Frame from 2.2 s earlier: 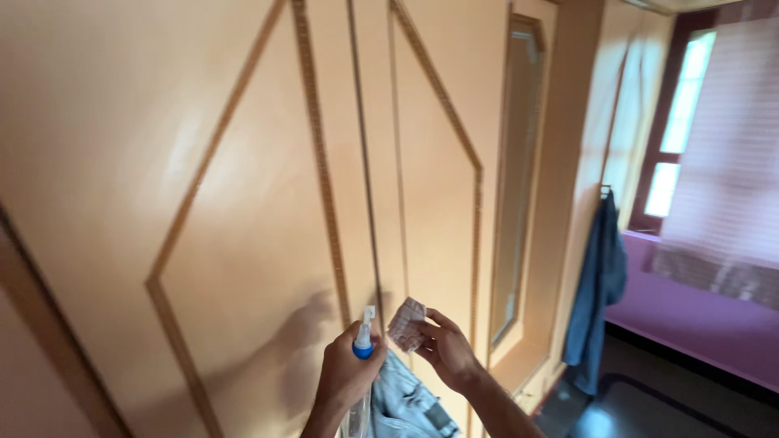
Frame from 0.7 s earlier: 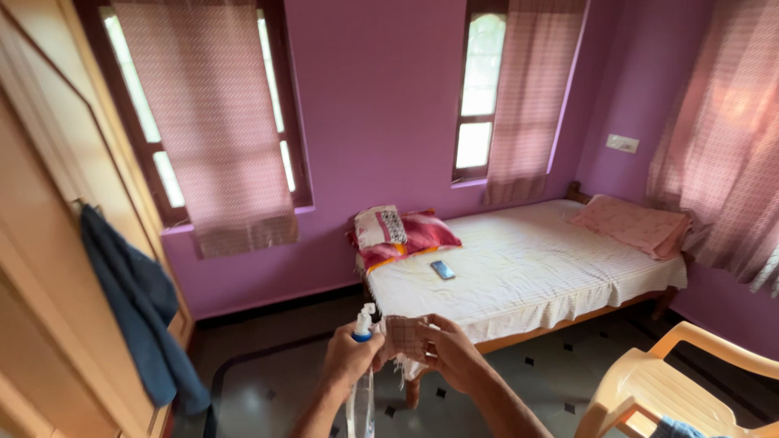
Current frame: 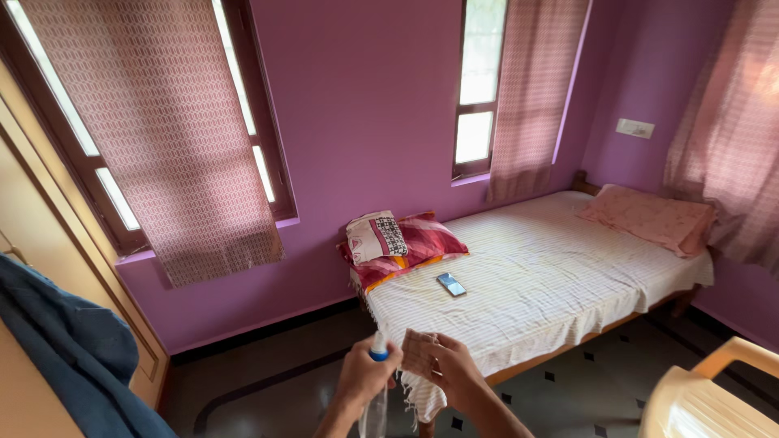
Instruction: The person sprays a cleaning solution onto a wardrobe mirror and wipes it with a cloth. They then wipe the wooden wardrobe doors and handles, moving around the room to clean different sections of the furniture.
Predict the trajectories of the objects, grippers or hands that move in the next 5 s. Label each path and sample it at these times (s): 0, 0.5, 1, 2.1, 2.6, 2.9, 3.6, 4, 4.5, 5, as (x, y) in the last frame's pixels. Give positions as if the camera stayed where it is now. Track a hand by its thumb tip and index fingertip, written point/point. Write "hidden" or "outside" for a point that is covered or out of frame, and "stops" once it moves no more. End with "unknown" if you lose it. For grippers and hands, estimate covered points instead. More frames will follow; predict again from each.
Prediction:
clear spray bottle with blue collar: (375, 392) (360, 292) (347, 251) (327, 207) (283, 194) (246, 201) (190, 230) (155, 237) (113, 253) (98, 282)
small checkered cloth: (419, 353) (389, 255) (368, 229) (345, 186) (286, 179) (255, 193) (208, 226) (185, 237) (136, 239) (127, 233)
left hand: (401, 350)/(397, 355) (374, 258)/(370, 267) (361, 225)/(359, 227) (335, 186)/(332, 191) (289, 175)/(284, 178) (248, 184)/(249, 189) (190, 216)/(189, 220) (154, 226)/(155, 232) (87, 237)/(85, 241) (72, 264)/(61, 268)
right hand: (425, 345)/(418, 336) (394, 249)/(391, 245) (372, 226)/(369, 223) (350, 181)/(348, 182) (292, 175)/(281, 177) (261, 186)/(252, 190) (211, 219)/(207, 221) (182, 232)/(179, 232) (137, 235)/(131, 236) (127, 228)/(122, 230)

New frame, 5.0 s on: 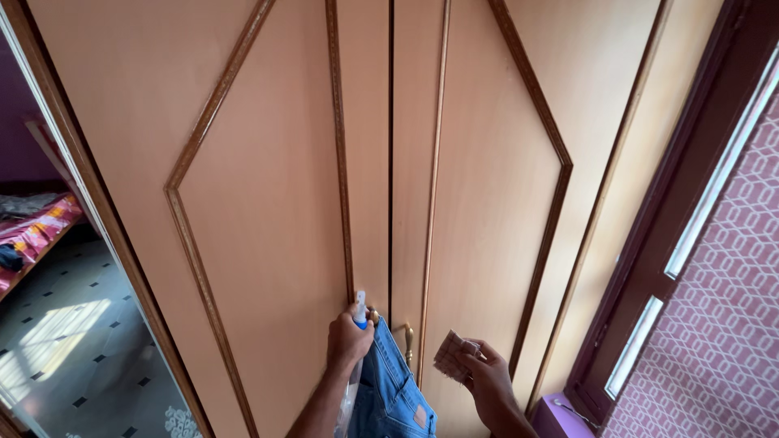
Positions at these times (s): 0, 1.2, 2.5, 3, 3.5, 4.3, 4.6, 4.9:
clear spray bottle with blue collar: (353, 365) outside outside (407, 421) (400, 383) (404, 367) (403, 352) (405, 351)
small checkered cloth: (453, 356) outside outside (498, 437) (449, 326) (446, 296) (459, 257) (443, 307)
blue jeans: (389, 392) outside hidden hidden hidden hidden hidden hidden
left hand: (371, 320)/(365, 311) outside outside (442, 363)/(433, 368) (439, 342)/(430, 343) (418, 319)/(411, 327) (426, 306)/(419, 312) (427, 309)/(421, 316)
right hand: (460, 353)/(457, 345) outside outside (501, 428)/(498, 418) (458, 324)/(451, 311) (460, 303)/(443, 289) (453, 259)/(448, 250) (447, 316)/(439, 310)

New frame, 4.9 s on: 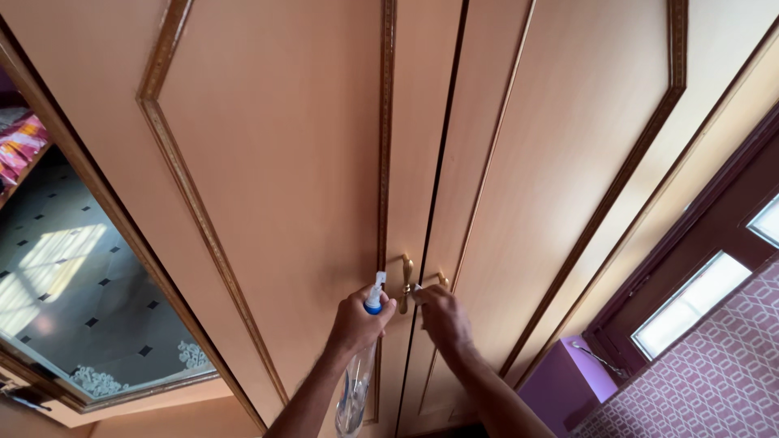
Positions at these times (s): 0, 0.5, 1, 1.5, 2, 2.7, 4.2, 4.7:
clear spray bottle with blue collar: (362, 353) (341, 349) (366, 336) (377, 353) (367, 364) (355, 374) (345, 363) (359, 376)
small checkered cloth: (419, 292) (390, 270) (457, 224) (444, 285) (430, 282) (409, 321) (439, 253) (414, 336)
left hand: (395, 301)/(387, 309) (371, 291)/(366, 297) (400, 282)/(394, 285) (412, 304)/(405, 310) (403, 314)/(395, 320) (389, 322)/(380, 329) (380, 308)/(372, 316) (392, 330)/(383, 336)
right hand: (422, 303)/(414, 295) (389, 288)/(385, 278) (462, 241)/(452, 231) (455, 294)/(449, 281) (440, 280)/(437, 275) (412, 310)/(404, 309) (443, 266)/(432, 248) (416, 327)/(408, 328)

